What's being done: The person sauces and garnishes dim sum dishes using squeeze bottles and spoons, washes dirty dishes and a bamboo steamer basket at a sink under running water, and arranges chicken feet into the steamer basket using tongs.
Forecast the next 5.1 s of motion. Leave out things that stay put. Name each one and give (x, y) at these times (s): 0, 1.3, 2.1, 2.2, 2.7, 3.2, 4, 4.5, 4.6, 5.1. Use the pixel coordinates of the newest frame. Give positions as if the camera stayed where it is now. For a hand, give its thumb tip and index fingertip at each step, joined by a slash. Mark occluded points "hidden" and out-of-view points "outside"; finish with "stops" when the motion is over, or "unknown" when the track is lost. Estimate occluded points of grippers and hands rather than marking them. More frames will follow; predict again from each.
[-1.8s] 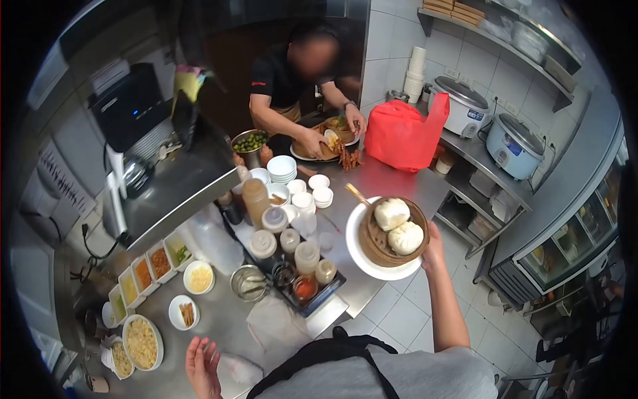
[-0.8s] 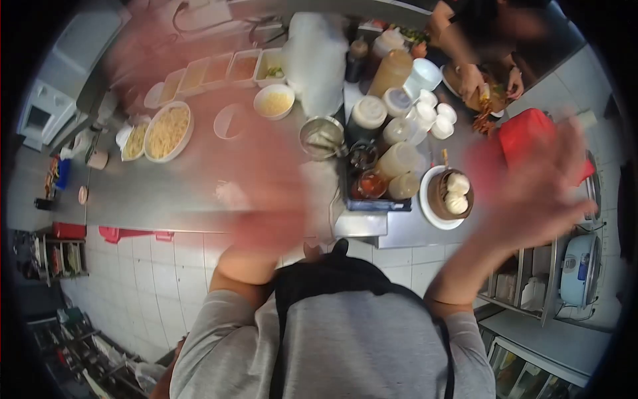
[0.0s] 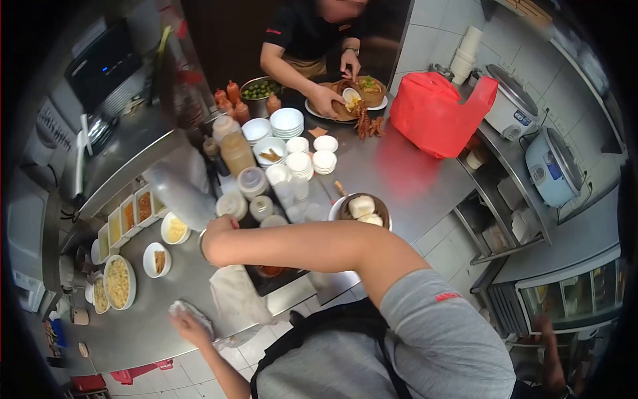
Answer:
metal tongs: hidden (370, 90) (368, 89) (364, 88) (373, 103) (369, 102) (381, 78) (419, 145) (416, 147) (416, 155)
dark slatted bamboo steamer basket: (348, 98) (356, 91) (349, 97) (349, 97) (349, 98) (349, 98) (359, 97) (402, 149) (402, 151) (393, 154)
small white dish for chicken feet: (352, 98) (358, 93) (352, 99) (351, 99) (351, 99) (352, 99) (360, 94) (403, 148) (405, 152) (396, 155)
clump of braised chicken feet: (360, 112) (360, 112) (360, 112) (360, 112) (358, 107) (357, 108) (365, 95) (407, 153) (405, 155) (396, 155)
left hand: (182, 312)/(171, 309) (344, 94)/(327, 78) (345, 102)/(322, 98) (343, 103)/(321, 99) (342, 104)/(321, 101) (341, 104)/(321, 101) (347, 104)/(349, 112) (386, 158)/(384, 163) (387, 159)/(386, 164) (376, 162)/(373, 164)
right hand: (240, 247)/(238, 242) (380, 94)/(375, 89) (379, 86)/(374, 85) (374, 87)/(368, 82) (380, 99)/(377, 98) (379, 100)/(373, 100) (394, 75)/(384, 71) (428, 137)/(420, 139) (425, 143)/(417, 143) (425, 148)/(420, 151)

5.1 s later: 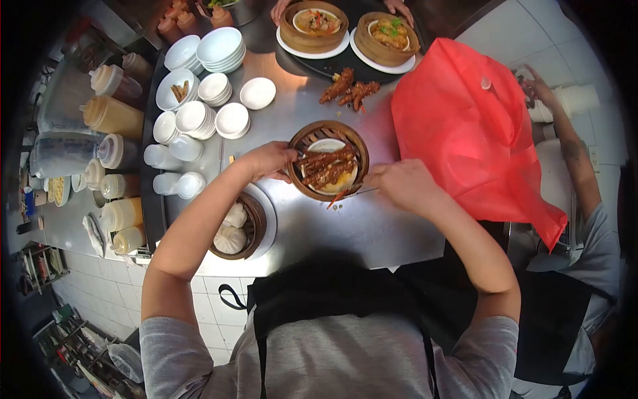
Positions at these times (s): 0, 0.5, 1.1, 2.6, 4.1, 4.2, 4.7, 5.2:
metal tongs: (357, 188) (360, 164) (346, 77) (366, 82) (344, 145) (358, 117) (363, 111) (366, 111)
braised chicken foot: (337, 87) (337, 87) (335, 89) (315, 156) hidden hidden hidden hidden
braised chicken foot: (359, 94) (359, 94) (359, 94) (354, 93) (316, 158) (319, 157) hidden hidden
left hand: (295, 159)/(300, 154) (223, 161)/(236, 148) (201, 218)/(210, 190) (184, 226)/(191, 202) (181, 236)/(189, 209) (182, 235)/(189, 207) (184, 222)/(192, 197) (187, 215)/(196, 188)
right hand: (381, 187)/(372, 184) (383, 169)/(369, 162) (362, 74)/(360, 72) (379, 80)/(380, 80) (371, 142)/(367, 138) (370, 129)/(364, 117) (365, 126)/(375, 114) (372, 123)/(372, 115)

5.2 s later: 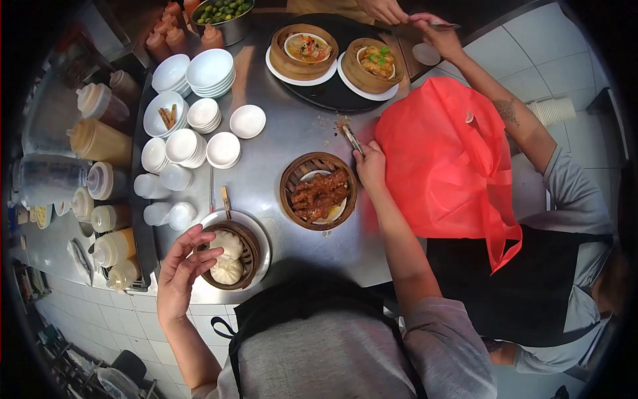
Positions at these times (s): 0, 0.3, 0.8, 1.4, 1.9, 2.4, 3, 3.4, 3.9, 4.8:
metal tongs: (353, 141) (345, 184) (335, 208) (336, 210) (354, 153) (353, 149) (319, 164) (316, 163) (313, 169) (328, 107)
small white dish for chicken feet: (321, 197) (321, 197) (321, 197) (321, 197) (321, 197) (321, 197) (321, 197) (320, 197) (321, 197) (324, 146)
clump of braised chicken feet: (319, 198) (319, 198) (319, 198) (319, 198) (319, 198) (319, 198) (319, 198) (319, 198) (321, 197) (322, 142)
red chili strip: (345, 129) (326, 167) (322, 183) (325, 183) (326, 184) (326, 184) (326, 184) (326, 184) (326, 183) (334, 130)
left hand: (194, 256)/(199, 227) (195, 263)/(200, 234) (195, 275)/(202, 244) (222, 249)/(231, 220) (268, 199)/(279, 178) (262, 195)/(269, 173) (286, 227)/(273, 198) (283, 215)/(270, 190) (282, 198)/(273, 177) (288, 205)/(279, 174)
right hand: (358, 153)/(358, 145) (354, 200)/(356, 185) (340, 225)/(345, 204) (340, 226)/(345, 204) (355, 166)/(362, 154) (358, 164)/(359, 150) (343, 156)/(338, 149) (327, 158)/(324, 153) (329, 163)/(330, 155) (343, 104)/(346, 98)

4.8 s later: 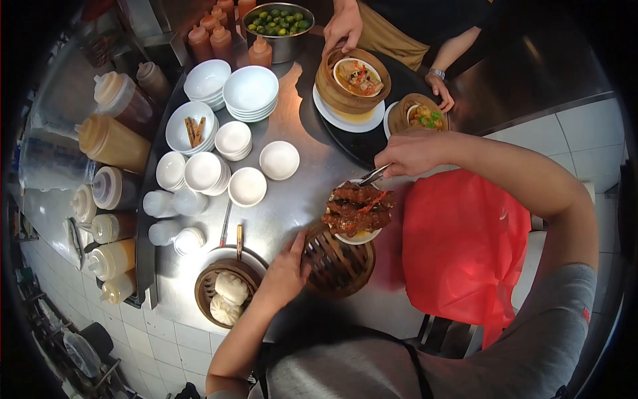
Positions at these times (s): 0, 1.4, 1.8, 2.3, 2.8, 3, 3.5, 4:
metal tongs: (373, 176) (408, 53) (384, 65) (379, 63) (398, 49) (418, 72) (381, 119) (380, 123)
dark slatted bamboo steamer basket: (337, 259) (335, 274) stops
small white dish for chicken feet: (357, 212) (344, 210) stops
red chili strip: (374, 202) (355, 203) (355, 203) (355, 203) (355, 203) (355, 203) hidden hidden
bamboo steamer with dish of spare ribs: (353, 82) (346, 66) (347, 77) (346, 83) (343, 94) (343, 91) (335, 85) (329, 60)
left hand: (306, 265)/(304, 231) (333, 55)/(306, 50) (333, 69)/(319, 59) (332, 74)/(326, 67) (332, 81)/(327, 76) (333, 77)/(328, 78) (325, 69)/(322, 72) (322, 42)/(320, 50)
right hand: (390, 177)/(393, 169) (408, 62)/(414, 71) (393, 72)/(397, 74) (386, 68)/(389, 69) (401, 64)/(406, 64) (413, 81)/(419, 87) (369, 125)/(369, 128) (366, 125)/(376, 122)

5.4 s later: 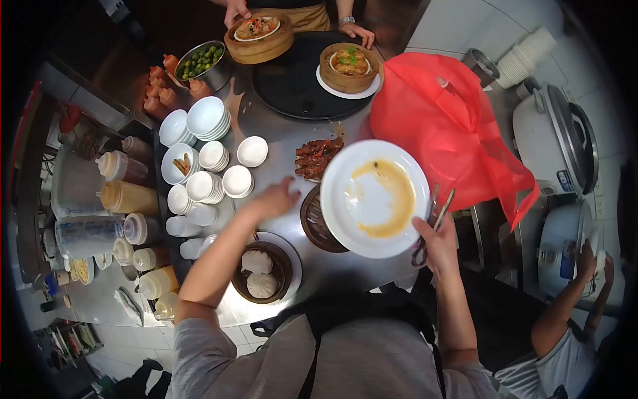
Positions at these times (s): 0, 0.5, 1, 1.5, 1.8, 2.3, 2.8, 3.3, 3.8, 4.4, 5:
metal tongs: (434, 223) (450, 304) (433, 346) outside outside outside outside outside outside outside outside
dark slatted bamboo steamer basket: (321, 219) (360, 224) (427, 336) (431, 398) outside outside outside outside stops
white plate with sauce stain: (375, 199) (420, 283) (416, 341) outside outside outside outside outside outside outside outside
left hand: (288, 194)/(290, 177) (327, 222)/(328, 203) (421, 324)/(432, 310) (445, 393)/(449, 387) outside outside outside outside outside outside outside
right hand: (415, 219)/(420, 202) (439, 300)/(447, 291) (418, 349)/(427, 344) outside outside outside outside outside outside outside outside

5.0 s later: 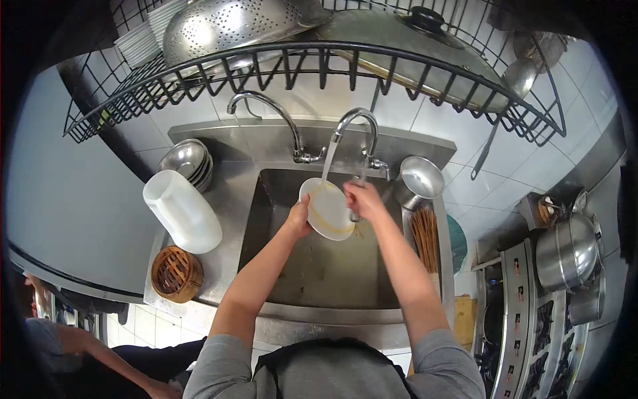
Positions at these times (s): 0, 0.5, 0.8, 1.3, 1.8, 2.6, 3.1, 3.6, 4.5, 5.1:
metal tongs: (360, 186) (329, 159) (368, 213) (324, 236) (283, 257) (247, 249) (346, 219) (355, 211) (358, 230) (351, 223)
dark slatted bamboo steamer basket: (177, 273) (177, 273) (177, 273) (177, 273) (177, 273) (229, 279) (317, 194) (333, 188) (322, 214) (313, 207)
white plate with sauce stain: (328, 208) (328, 211) (330, 216) (334, 206) (244, 215) (155, 284) (185, 272) stops
left hand: (306, 194)/(317, 198) (306, 195)/(308, 196) (318, 191)/(310, 190) (318, 224)/(316, 199) (228, 228)/(227, 213) (143, 297)/(144, 290) (168, 286)/(157, 284) (318, 218)/(306, 195) (332, 195)/(331, 183) (311, 188)/(307, 181)
right hand: (345, 186)/(345, 188) (321, 165)/(333, 166) (351, 206)/(351, 208) (361, 205)/(350, 203) (277, 240)/(276, 248) (247, 260)/(253, 258) (337, 212)/(343, 200) (338, 205)/(356, 201) (348, 226)/(348, 224) (340, 219)/(340, 214)

